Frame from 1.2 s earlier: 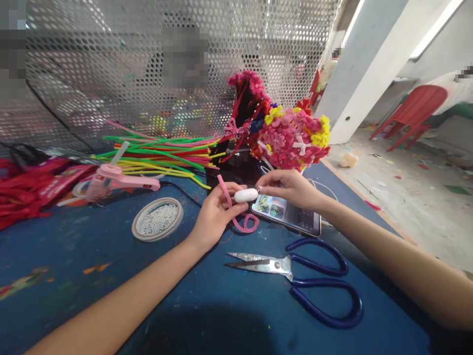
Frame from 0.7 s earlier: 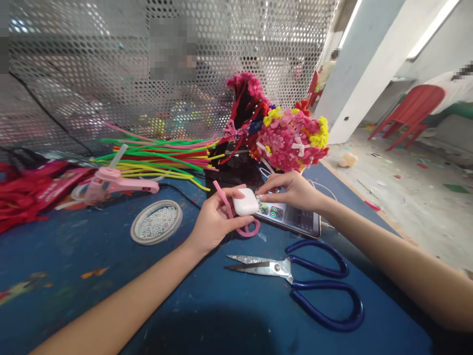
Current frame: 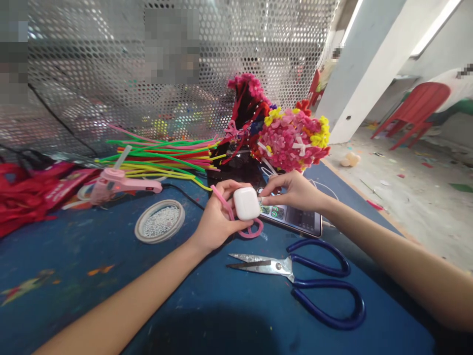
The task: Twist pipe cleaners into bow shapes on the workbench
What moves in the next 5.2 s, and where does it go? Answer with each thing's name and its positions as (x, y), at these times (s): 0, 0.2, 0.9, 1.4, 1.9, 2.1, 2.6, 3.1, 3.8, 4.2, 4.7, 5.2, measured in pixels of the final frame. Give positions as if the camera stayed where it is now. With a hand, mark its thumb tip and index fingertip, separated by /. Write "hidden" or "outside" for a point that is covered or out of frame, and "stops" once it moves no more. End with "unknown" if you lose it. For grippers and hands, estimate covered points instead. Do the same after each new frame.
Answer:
pink pipe cleaner: (242, 232) (244, 234) (240, 217) (239, 218) (241, 219) (241, 220) (242, 221) (246, 218) (245, 216) (249, 214) (258, 220) (259, 223)
white earbuds case: (246, 203) (248, 205) (255, 207) (251, 209) (253, 213) (253, 212) (254, 213) (259, 198) (255, 193) (260, 187) (269, 177) (263, 178)
smartphone: (289, 216) (289, 216) (289, 216) (289, 216) (289, 216) (289, 216) (288, 213) (288, 198) (288, 197) (289, 198) (291, 193) (291, 194)
left hand: (256, 223)/(241, 188) (258, 224)/(247, 192) (264, 227)/(252, 194) (259, 224)/(253, 197) (259, 226)/(256, 201) (260, 227)/(257, 202) (264, 229)/(257, 201) (261, 222)/(255, 194) (255, 214)/(252, 188) (262, 214)/(259, 182) (282, 200)/(271, 173) (266, 192)/(263, 171)
right hand: (263, 204)/(261, 199) (264, 208)/(262, 202) (259, 206)/(261, 188) (269, 214)/(265, 189) (304, 165)/(294, 170) (300, 173)/(297, 177) (280, 227)/(265, 192) (272, 201)/(276, 180) (314, 221)/(320, 231) (312, 217)/(316, 226) (309, 217)/(313, 223) (308, 216)/(316, 225)

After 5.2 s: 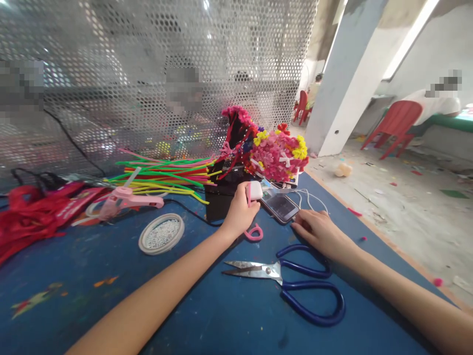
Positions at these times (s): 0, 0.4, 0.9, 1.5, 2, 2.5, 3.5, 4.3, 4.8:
pink pipe cleaner: (252, 232) (243, 231) (245, 242) (249, 232) (258, 245) (258, 245) (247, 248) (225, 223) (212, 195)
left hand: (257, 203)/(253, 185) (245, 199)/(242, 184) (237, 225)/(243, 227) (234, 237)/(244, 227) (255, 197)/(241, 175) (259, 197)/(247, 177) (233, 232)/(234, 233) (219, 225)/(225, 226) (198, 206)/(194, 224)
right hand: (293, 222)/(301, 230) (297, 221)/(304, 231) (295, 220)/(302, 228) (293, 221)/(298, 227) (254, 152)/(247, 186) (247, 159)/(246, 192) (236, 220)/(237, 223) (230, 228)/(231, 231) (241, 198)/(247, 201)

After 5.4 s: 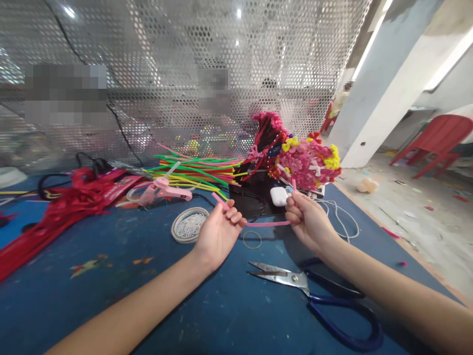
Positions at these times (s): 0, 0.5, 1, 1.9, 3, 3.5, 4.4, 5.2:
pink pipe cleaner: (262, 224) (259, 242) (246, 257) (243, 251) (245, 234) (249, 235) (244, 233) (236, 233)
left hand: (223, 201)/(231, 202) (244, 207)/(253, 203) (250, 215)/(245, 216) (245, 215)/(245, 221) (250, 220)/(248, 228) (249, 214)/(245, 224) (241, 215)/(240, 224) (231, 210)/(236, 221)
right hand: (290, 190)/(295, 198) (275, 201)/(274, 192) (249, 216)/(249, 223) (247, 222)/(249, 223) (257, 232)/(249, 236) (252, 222)/(252, 221) (251, 229)/(254, 238) (246, 242)/(244, 246)

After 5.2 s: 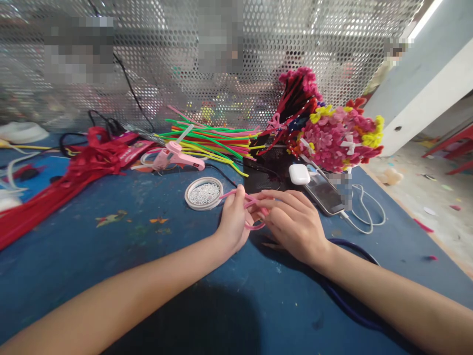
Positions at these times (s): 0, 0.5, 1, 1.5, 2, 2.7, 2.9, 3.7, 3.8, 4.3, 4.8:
pink pipe cleaner: (253, 206) (255, 205) (252, 202) (253, 205) (260, 196) (260, 204) (261, 205) (260, 220) (261, 223) (262, 225) (253, 203)
left hand: (250, 182)/(253, 194) (269, 195)/(268, 198) (270, 206)/(264, 203) (266, 201)/(262, 199) (265, 196)/(261, 180) (260, 194)/(258, 196) (261, 193)/(258, 196) (263, 204)/(270, 200) (262, 208)/(268, 207) (259, 206)/(257, 208) (252, 192)/(254, 194)
right hand: (264, 216)/(261, 220) (272, 203)/(281, 210) (269, 206)/(280, 212) (269, 207)/(281, 213) (276, 201)/(285, 208) (275, 205)/(280, 216) (276, 206)/(281, 217) (275, 209)/(276, 219) (274, 209)/(275, 220) (274, 210)/(274, 221) (277, 211)/(277, 219)

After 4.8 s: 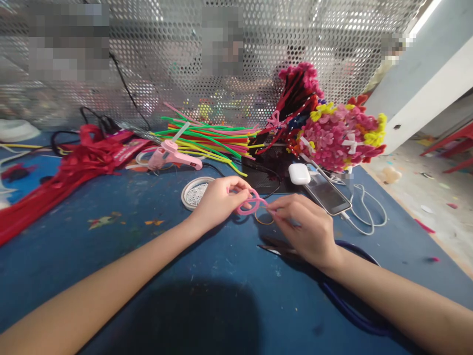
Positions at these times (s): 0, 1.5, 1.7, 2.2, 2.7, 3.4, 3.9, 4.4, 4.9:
pink pipe cleaner: (251, 204) (257, 198) (258, 198) (251, 204) (246, 203) (257, 205) (267, 208) (268, 212) (267, 212)
left hand: (250, 193)/(253, 195) (251, 184)/(261, 189) (248, 182)/(259, 190) (271, 209)/(268, 203) (267, 204)/(265, 204) (271, 207)/(261, 201) (264, 198)/(262, 208) (256, 187)/(263, 200) (255, 211)/(256, 220)
right hand: (276, 212)/(277, 222) (270, 198)/(270, 203) (271, 198)/(267, 200) (268, 208)/(268, 210) (270, 211)/(269, 215) (270, 199)/(266, 206) (274, 194)/(281, 220) (273, 194)/(266, 216) (272, 208)/(259, 213)

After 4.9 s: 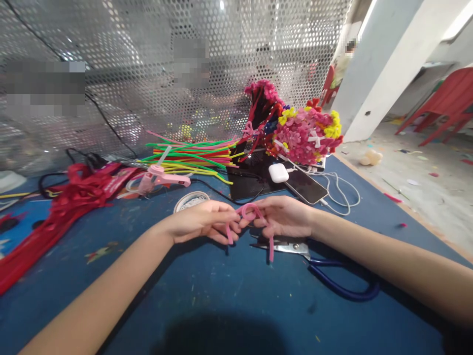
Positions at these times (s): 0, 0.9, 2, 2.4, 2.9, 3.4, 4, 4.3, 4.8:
pink pipe cleaner: (250, 211) (242, 190) (246, 208) (248, 207) (249, 213) (244, 203) (246, 206) (249, 211) (247, 212)
left hand: (237, 212)/(242, 220) (245, 199)/(252, 201) (248, 205)/(249, 215) (246, 202)/(247, 208) (250, 206)/(252, 209) (241, 200)/(240, 205) (245, 203)/(243, 210) (250, 207)/(250, 214) (249, 207)/(252, 212)
right hand: (254, 206)/(242, 213) (255, 196)/(240, 206) (253, 203)/(255, 209) (254, 203)/(252, 207) (253, 207)/(250, 211) (264, 177)/(246, 197) (255, 201)/(247, 203) (255, 207)/(255, 210) (255, 208)/(251, 212)

